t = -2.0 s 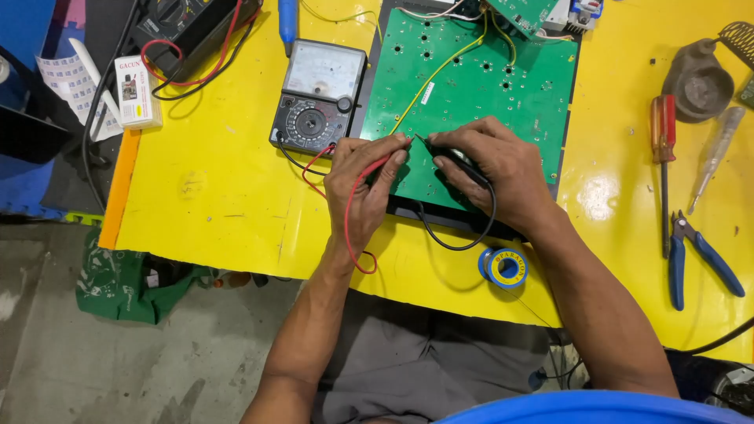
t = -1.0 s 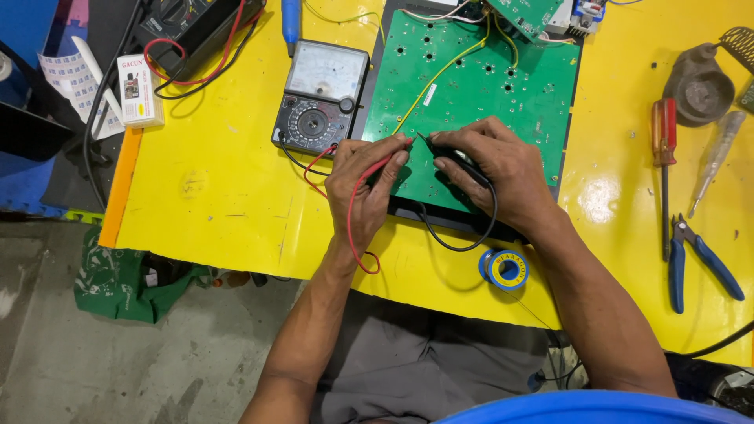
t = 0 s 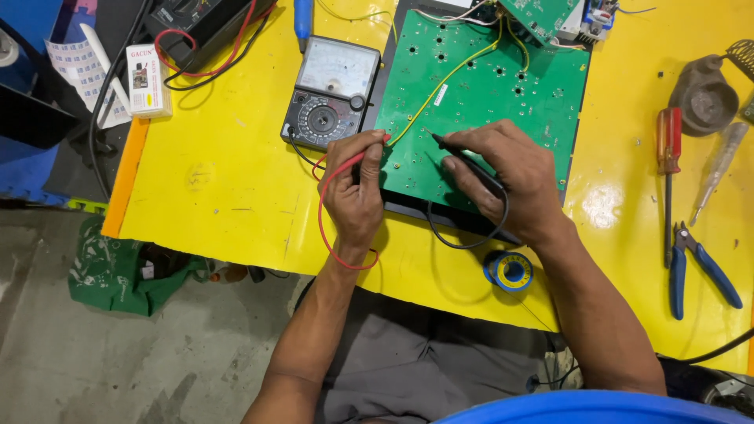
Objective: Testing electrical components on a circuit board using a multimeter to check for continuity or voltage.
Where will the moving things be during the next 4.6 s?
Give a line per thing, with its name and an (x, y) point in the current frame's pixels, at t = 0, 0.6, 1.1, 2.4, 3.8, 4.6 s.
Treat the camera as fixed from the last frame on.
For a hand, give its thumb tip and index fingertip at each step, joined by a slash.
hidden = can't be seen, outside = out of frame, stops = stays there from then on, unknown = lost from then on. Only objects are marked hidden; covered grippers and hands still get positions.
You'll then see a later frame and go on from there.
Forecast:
red multimeter probe: (363, 154) (355, 160) (358, 159) (358, 159) (353, 158) (342, 170)
black multimeter probe: (467, 163) (431, 179) (431, 178) (433, 180) (433, 179) (444, 198)
left hand: (374, 145)/(382, 135) (366, 152)/(376, 151) (369, 151)/(377, 150) (371, 150)/(379, 150) (364, 151)/(374, 151) (348, 161)/(365, 167)
right hand: (446, 159)/(443, 139) (417, 177)/(413, 162) (416, 176)/(412, 161) (418, 180)/(414, 165) (420, 177)/(418, 162) (423, 194)/(416, 187)

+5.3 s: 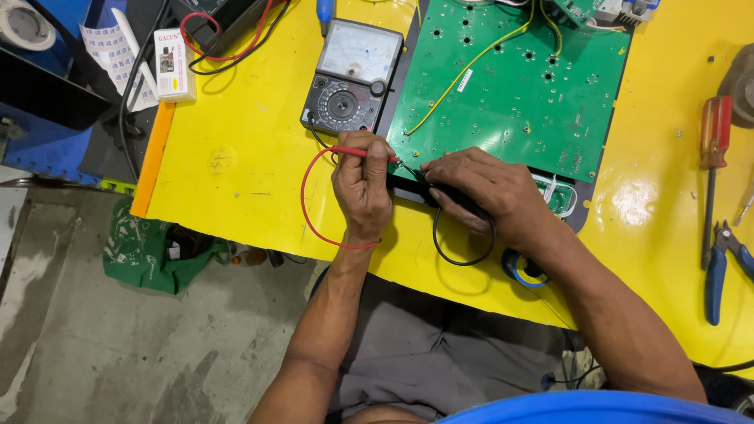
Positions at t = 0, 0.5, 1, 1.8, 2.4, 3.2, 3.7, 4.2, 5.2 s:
red multimeter probe: (364, 153) (365, 152) (366, 152) (367, 156) (363, 157) (373, 159) (437, 164) (437, 176) (438, 173)
black multimeter probe: (450, 192) (451, 191) (453, 193) (450, 192) (453, 194) (479, 186) (534, 172) (525, 185) (526, 185)
left hand: (376, 147)/(392, 156) (378, 146)/(392, 158) (377, 145)/(392, 157) (377, 146)/(391, 156) (373, 147)/(389, 159) (389, 151)/(396, 156) (463, 167)/(465, 157) (463, 173)/(469, 166) (463, 170)/(469, 163)
right hand: (432, 185)/(427, 181) (433, 183)/(428, 180) (434, 185)/(429, 182) (433, 183)/(426, 180) (434, 185)/(429, 181) (455, 183)/(449, 162) (509, 167)/(507, 151) (496, 177)/(497, 166) (497, 175)/(496, 167)

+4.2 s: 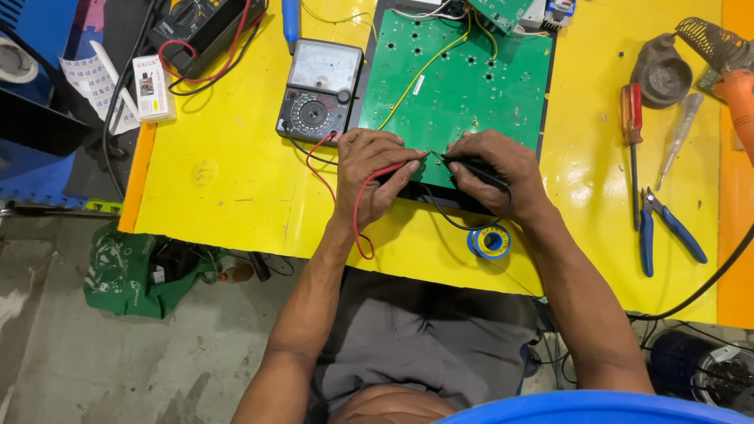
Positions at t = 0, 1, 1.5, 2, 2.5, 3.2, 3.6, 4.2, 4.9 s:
red multimeter probe: (398, 166) (399, 164) (399, 165) (399, 164) (398, 164) (399, 164) (401, 110) (402, 122) (402, 123)
black multimeter probe: (474, 168) (474, 168) (474, 166) (473, 166) (473, 168) (473, 166) (491, 134) (481, 141) (478, 141)
left hand: (420, 162)/(424, 155) (420, 160)/(424, 153) (420, 159)/(424, 152) (419, 159)/(421, 153) (417, 159)/(421, 152) (421, 160)/(423, 154) (416, 114)/(423, 109) (421, 131)/(426, 124) (421, 129)/(426, 123)
right hand: (450, 164)/(449, 155) (449, 162)/(448, 155) (450, 159)/(448, 152) (449, 159)/(447, 153) (450, 161)/(448, 153) (450, 162)/(449, 154) (469, 130)/(469, 114) (458, 135)/(457, 126) (455, 132)/(453, 122)

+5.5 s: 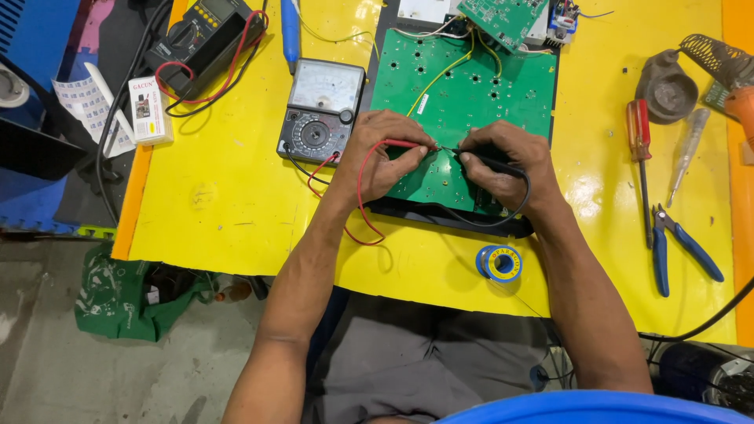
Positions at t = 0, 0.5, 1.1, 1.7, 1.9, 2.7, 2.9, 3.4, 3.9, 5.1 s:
black multimeter probe: (489, 161) (488, 161) (486, 159) (486, 160) (486, 159) (486, 159) (484, 158) (489, 148) (483, 147) (483, 146)
left hand: (429, 150)/(433, 144) (429, 151)/(433, 145) (429, 151)/(433, 144) (428, 150)/(435, 143) (428, 149)/(434, 143) (426, 148)/(433, 141) (427, 148)/(433, 140) (429, 138)/(442, 125) (428, 140)/(440, 131) (428, 137)/(438, 124)
right hand: (463, 154)/(462, 145) (464, 152)/(463, 143) (462, 152)/(463, 144) (462, 152)/(463, 144) (461, 153)/(462, 145) (461, 152)/(461, 144) (459, 154)/(461, 146) (471, 139)/(476, 128) (463, 141)/(466, 130) (465, 141)/(467, 133)

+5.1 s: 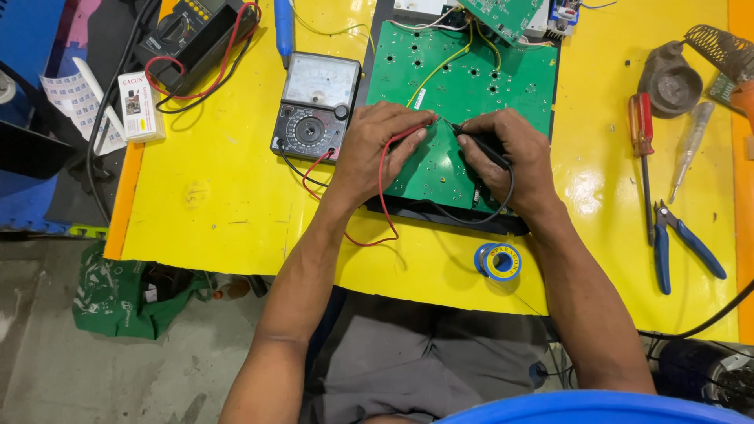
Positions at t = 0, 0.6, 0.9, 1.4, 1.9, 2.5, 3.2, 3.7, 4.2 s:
red multimeter probe: (411, 130) (415, 133) (408, 117) (415, 127) (419, 127) (418, 128) (450, 116) (450, 124) (447, 126)
black multimeter probe: (482, 143) (480, 144) (486, 131) (475, 130) (475, 131) (488, 129) (524, 152) (517, 147) (514, 148)
left hand: (425, 133)/(435, 120) (426, 136)/(440, 124) (421, 120)/(436, 105) (422, 126)/(437, 112) (425, 124)/(440, 113) (423, 127)/(437, 113) (460, 120)/(471, 111) (462, 125)/(474, 121) (461, 126)/(473, 121)
right hand: (463, 137)/(465, 129) (460, 140)/(462, 133) (464, 125)/(466, 114) (453, 122)/(455, 112) (454, 122)/(457, 114) (467, 121)/(468, 110) (498, 136)/(497, 129) (491, 131)/(490, 127) (486, 132)/(488, 129)

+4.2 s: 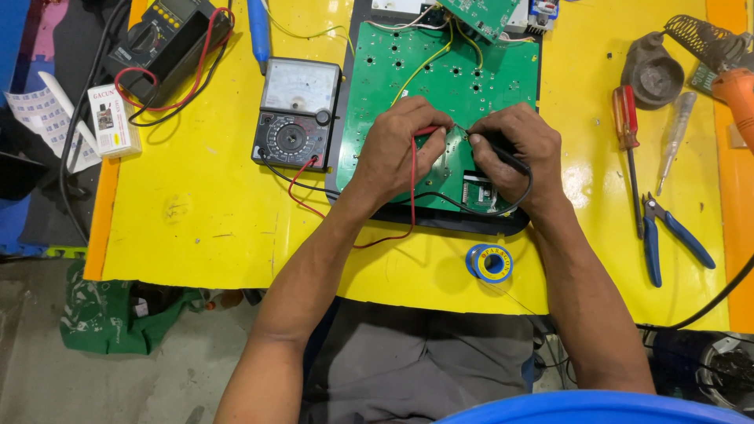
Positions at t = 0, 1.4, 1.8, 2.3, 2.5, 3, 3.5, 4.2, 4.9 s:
black multimeter probe: (498, 150) (498, 147) (499, 146) (500, 148) (501, 148) (501, 149) (503, 148) (498, 154) (517, 164)
left hand: (443, 129)/(456, 124) (442, 130)/(454, 122) (443, 129)/(456, 124) (441, 129)/(453, 123) (441, 130)/(454, 125) (442, 130)/(454, 124) (445, 132)/(457, 125) (441, 136)/(453, 129) (437, 144)/(450, 138)
right hand: (469, 134)/(471, 131) (473, 130)/(471, 128) (472, 131)/(472, 129) (473, 131)/(471, 131) (472, 132)/(473, 131) (472, 133)/(474, 131) (474, 134)/(477, 128) (469, 141)/(470, 136) (481, 146)/(478, 148)

